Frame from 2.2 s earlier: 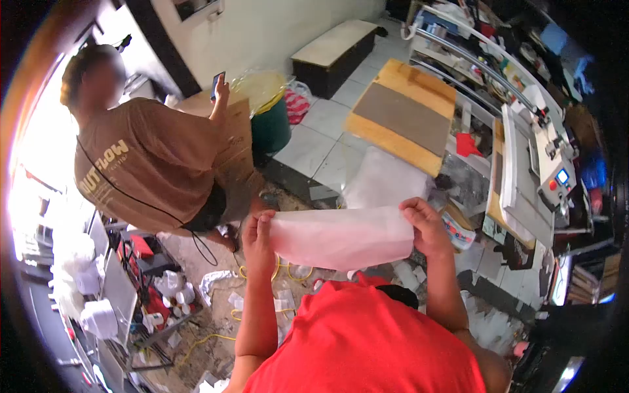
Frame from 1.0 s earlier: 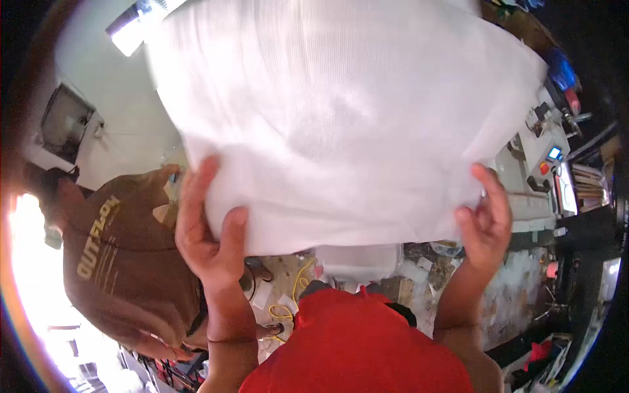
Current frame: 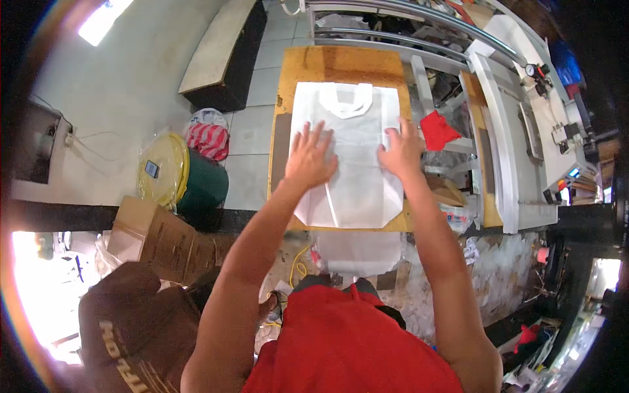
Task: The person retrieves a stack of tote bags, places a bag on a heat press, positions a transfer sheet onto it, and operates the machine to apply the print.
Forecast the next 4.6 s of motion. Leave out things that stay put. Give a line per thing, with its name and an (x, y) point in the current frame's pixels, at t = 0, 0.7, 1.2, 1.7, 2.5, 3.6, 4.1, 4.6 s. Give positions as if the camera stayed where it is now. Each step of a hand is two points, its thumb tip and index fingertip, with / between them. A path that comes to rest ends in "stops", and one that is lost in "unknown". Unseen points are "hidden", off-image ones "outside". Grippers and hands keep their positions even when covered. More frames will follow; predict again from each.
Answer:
left hand: (332, 155)/(329, 127) (342, 162)/(337, 134) (344, 161)/(337, 132) (325, 178)/(313, 149) (287, 202)/(283, 204) (329, 169)/(332, 144) (351, 199)/(358, 144) (345, 202)/(368, 146)
right hand: (382, 144)/(387, 127) (338, 66)/(344, 54) (358, 153)/(360, 135) (389, 185)/(398, 163) (399, 201)/(404, 205) (370, 230)/(376, 214) (421, 263)/(428, 255) (453, 238)/(454, 238)

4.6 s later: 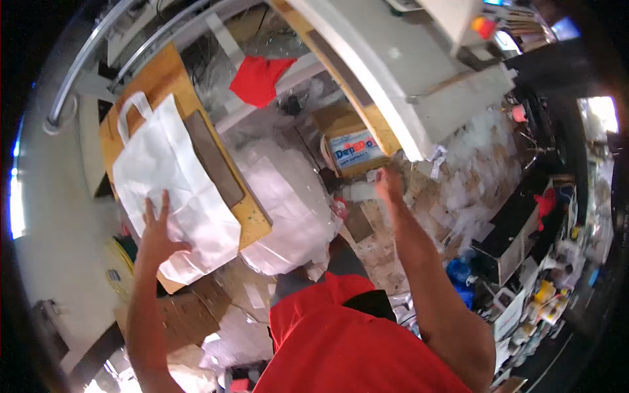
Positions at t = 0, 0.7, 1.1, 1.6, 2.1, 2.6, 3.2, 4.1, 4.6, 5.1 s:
printed logo transfer sheet: (356, 148) (361, 147) (370, 145) (290, 233) hidden (120, 216) (143, 218) (131, 242) (123, 277) (123, 277)
sliding heat press head: (413, 54) (413, 54) (413, 54) (413, 54) (413, 54) (413, 54) (413, 54) (413, 54) (413, 54) outside
left hand: (186, 250)/(164, 187) (184, 249)/(165, 188) (183, 249)/(164, 188) (184, 253)/(154, 195) (182, 261)/(143, 218) (185, 258)/(147, 217) (182, 257)/(148, 237) (183, 258)/(140, 231) (133, 279)/(108, 279) (249, 321)/(246, 318)
right hand: (377, 173)/(380, 171) (381, 134)/(391, 131) (394, 137)/(398, 131) (338, 225)/(329, 216) unknown

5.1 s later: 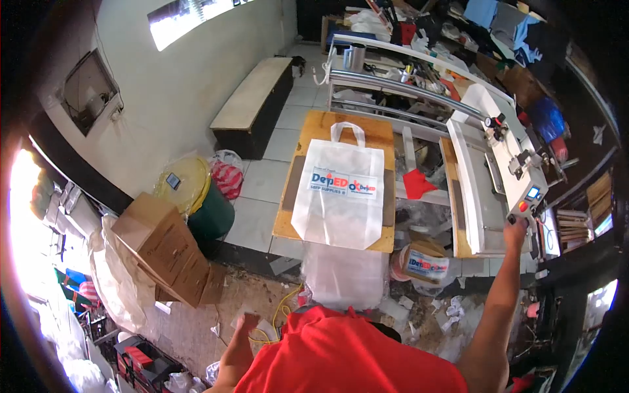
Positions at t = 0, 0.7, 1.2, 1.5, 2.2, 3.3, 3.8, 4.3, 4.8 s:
sliding heat press head: (496, 175) (472, 174) (397, 169) (356, 162) (349, 190) stops
white tote bag: (344, 276) (344, 276) (344, 276) (344, 276) (344, 276) (344, 276) (332, 304) (316, 337) (369, 387)
left hand: (259, 318)/(256, 315) (270, 303)/(271, 304) (268, 319)/(270, 312) (264, 321)/(263, 321) (287, 342)/(285, 343) outside unknown
right hand: (511, 217)/(524, 213) (481, 213)/(487, 212) (388, 199)/(399, 203) (343, 192)/(355, 199) (442, 250)/(441, 248) (362, 280)/(372, 273) unknown

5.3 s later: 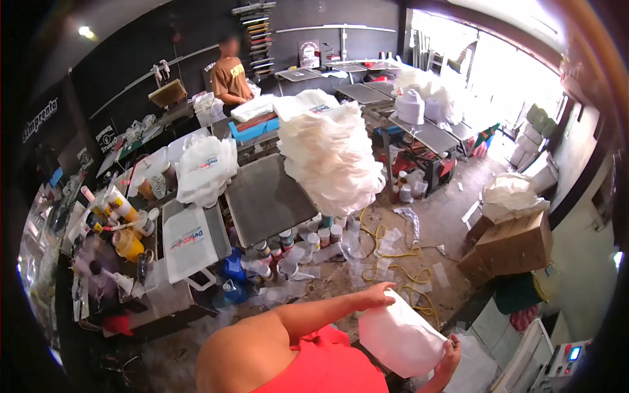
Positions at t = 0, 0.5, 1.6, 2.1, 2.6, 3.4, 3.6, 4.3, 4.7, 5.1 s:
white tote bag: (401, 336) (378, 316) (395, 278) (385, 294) (391, 280) (382, 279) (384, 279) (384, 285) stops
left hand: (394, 298)/(394, 282) (362, 275)/(369, 269) (359, 234)/(368, 235) (365, 247)/(371, 247) (353, 238)/(359, 235) (355, 231)/(363, 229) (357, 229)/(364, 228) (362, 230)/(367, 232) stops
right hand: (448, 340)/(452, 334) (427, 320)/(428, 318) (437, 309)/(444, 306) (425, 332)/(437, 333) (426, 322)/(436, 316) (421, 319)/(432, 314) (421, 319)/(431, 314) (422, 323)/(428, 320) (419, 323)/(425, 319) (417, 324)/(423, 322)

